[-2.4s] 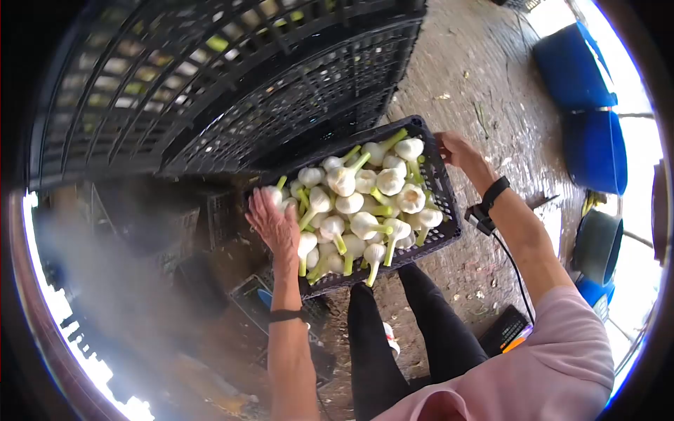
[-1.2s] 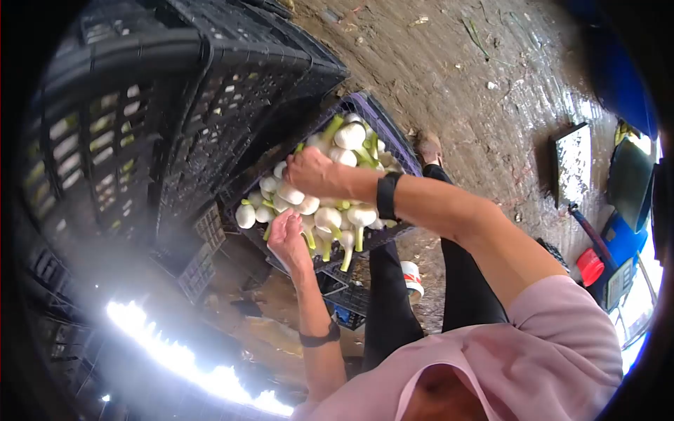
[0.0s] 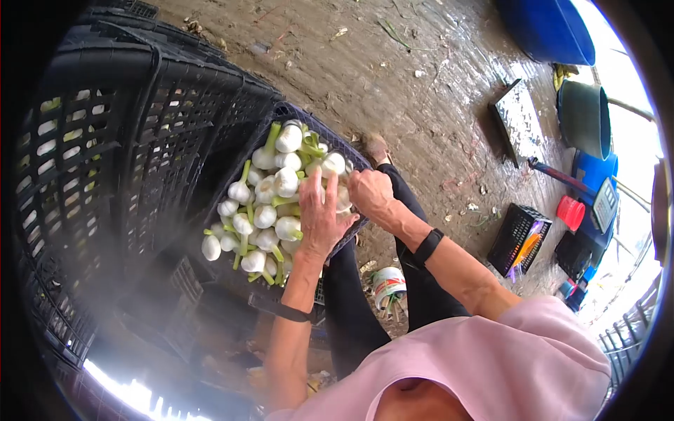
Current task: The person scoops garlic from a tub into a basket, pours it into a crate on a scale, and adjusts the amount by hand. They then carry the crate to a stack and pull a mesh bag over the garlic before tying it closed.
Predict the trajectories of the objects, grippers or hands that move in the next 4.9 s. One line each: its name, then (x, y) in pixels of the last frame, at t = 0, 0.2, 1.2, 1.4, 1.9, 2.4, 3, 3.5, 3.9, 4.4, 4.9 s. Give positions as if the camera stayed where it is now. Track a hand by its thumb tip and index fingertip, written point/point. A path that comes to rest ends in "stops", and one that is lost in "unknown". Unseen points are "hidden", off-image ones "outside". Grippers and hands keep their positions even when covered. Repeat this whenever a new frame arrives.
white garlic bulb with green stem: (334, 164) (335, 164) (333, 169) (331, 169) (340, 169) (350, 168) (338, 166) stops
left hand: (355, 211)/(336, 178) (349, 208)/(334, 171) (345, 207)/(332, 188) (344, 206)/(332, 191) (337, 211)/(328, 193) (347, 178)/(333, 154) (352, 173)/(328, 156) (314, 166)/(311, 162) (352, 197)/(335, 182) (347, 208)/(332, 193) (343, 202)/(332, 182)
right hand: (349, 184)/(358, 188) (351, 183)/(356, 186) (347, 149)/(348, 148) (349, 166)/(339, 155) (356, 175)/(341, 155) (367, 178)/(346, 161) (363, 163)/(353, 157) (353, 171)/(358, 175) (358, 180)/(367, 180) (357, 189)/(364, 187) (349, 191)/(353, 188)

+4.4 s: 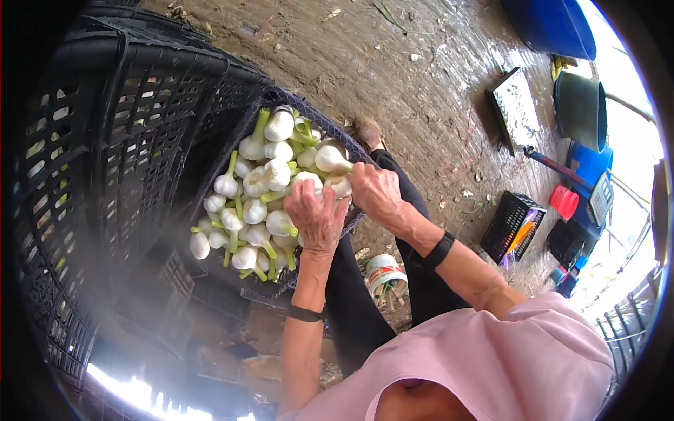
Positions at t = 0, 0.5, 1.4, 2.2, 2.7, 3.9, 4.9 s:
purple mesh bag: (311, 114) (311, 114) (295, 135) (252, 155) (287, 187) (260, 246) (241, 226)
white garlic bulb with green stem: (306, 184) (308, 168) (293, 176) stops
left hand: (344, 200)/(328, 185) (338, 194)/(327, 173) (265, 94)/(269, 100) (237, 146)/(239, 141) (254, 279)/(258, 266) (230, 347)/(231, 343) (182, 243)/(182, 244)
right hand: (354, 181)/(362, 178) (346, 183)/(350, 179) (284, 94)/(294, 102) (323, 132)/(320, 120) (382, 163)/(374, 156) (370, 156)/(367, 155) (188, 191)/(191, 189)

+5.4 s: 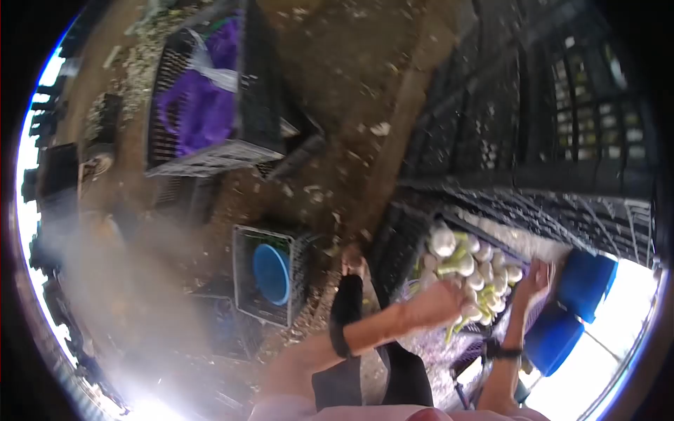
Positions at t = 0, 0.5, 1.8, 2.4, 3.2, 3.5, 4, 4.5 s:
purple mesh bag: (463, 286) (464, 278) (464, 278) (464, 278) (469, 284) (490, 291) (480, 281) (460, 277)
white plastic tie string: hidden hidden (330, 194) outside hidden hidden hidden hidden
left hand: (453, 287)/(459, 282) (202, 110)/(203, 106) (347, 295)/(354, 294) (509, 357)/(521, 335) (477, 341)/(484, 331) (510, 336)/(514, 331) (515, 324)/(515, 324) (519, 281)/(536, 272)
right hand: (531, 261)/(529, 258) (518, 253)/(518, 244) (346, 178)/(328, 188) outside (516, 322)/(522, 317) (506, 351)/(510, 348) (506, 323)/(527, 307) (501, 310)/(502, 304)

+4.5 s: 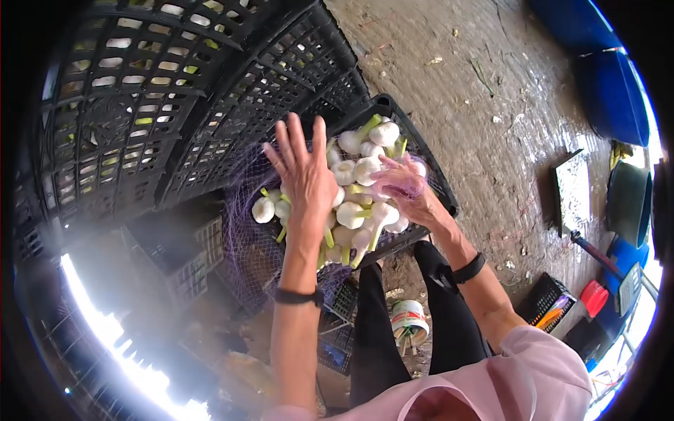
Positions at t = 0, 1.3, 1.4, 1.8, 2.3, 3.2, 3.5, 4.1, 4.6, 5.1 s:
purple mesh bag: (326, 205) (333, 209) (333, 209) (326, 210) (311, 226) (323, 222) (325, 221) stops
left hand: (324, 164)/(322, 133) (277, 229)/(272, 226) (274, 228)/(275, 226) (220, 268)/(221, 264) (332, 163)/(332, 164) (336, 239)/(334, 239) (326, 203)/(328, 205) (316, 217)/(315, 209) (361, 237)/(346, 219) (397, 242)/(381, 226)
right hand: (385, 194)/(377, 188) (348, 182)/(345, 185) (351, 175)/(347, 180) (363, 181)/(361, 184) (375, 193)/(369, 164) (349, 207)/(341, 198) (350, 210)/(338, 201) (338, 205)/(334, 200) (338, 194)/(332, 192) (350, 202)/(340, 199)

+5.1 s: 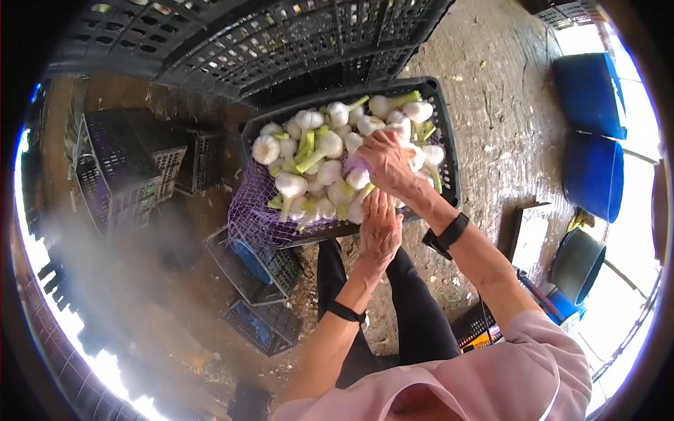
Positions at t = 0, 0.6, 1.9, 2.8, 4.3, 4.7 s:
purple mesh bag: (326, 171) (341, 160) (339, 159) (339, 156) (352, 150) (350, 150)
white plastic tie string: (556, 379) (556, 379) (556, 379) (556, 379) (528, 249) (492, 100)
left hand: (398, 216)/(389, 195) (338, 152)/(338, 148) (316, 148)/(313, 140) (370, 142)/(314, 150) (356, 148)/(358, 153) (356, 149)/(356, 154)
right hand: (369, 160)/(361, 153) (361, 156)/(359, 144) (338, 166)/(324, 147) (328, 162)/(336, 153) (582, 259)/(578, 259) (430, 133)/(426, 135)

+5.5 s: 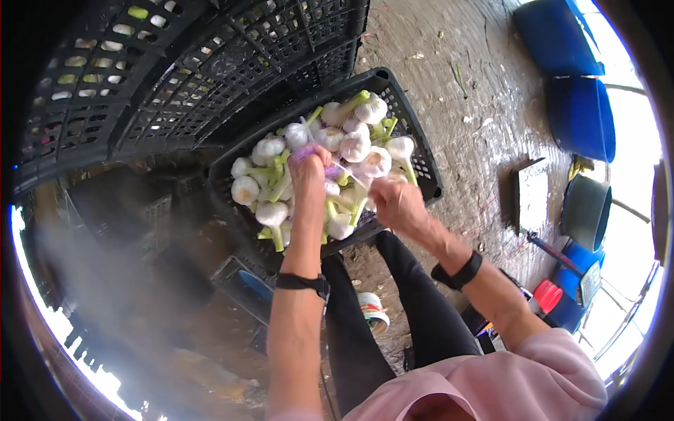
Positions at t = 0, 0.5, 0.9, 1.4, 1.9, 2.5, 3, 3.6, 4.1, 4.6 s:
purple mesh bag: (321, 171) (325, 164) (304, 192) (309, 192) (329, 168) (333, 160) (309, 183) (309, 188) (314, 186) (318, 179)
white plastic tie string: (351, 176) (320, 135) (303, 177) (319, 137) (322, 146) (324, 136) (295, 157) (309, 164) (328, 135) (327, 153)
left hand: (318, 154)/(319, 158) (330, 155)/(333, 160) (344, 159)/(339, 156) (341, 172)/(339, 171) (324, 162)/(330, 168) (330, 160)/(326, 162) (334, 168)/(333, 160) (336, 183)/(336, 166) (306, 167)/(311, 158) (317, 164)/(323, 165)
right hand: (375, 193)/(375, 196) (261, 216)/(254, 225) (299, 179)/(297, 168) (269, 139)/(270, 148) (328, 236)/(315, 229) (269, 195)/(262, 177) (316, 145)/(318, 144) (294, 169)/(296, 162) (315, 138)/(318, 149) (316, 138)/(311, 143)

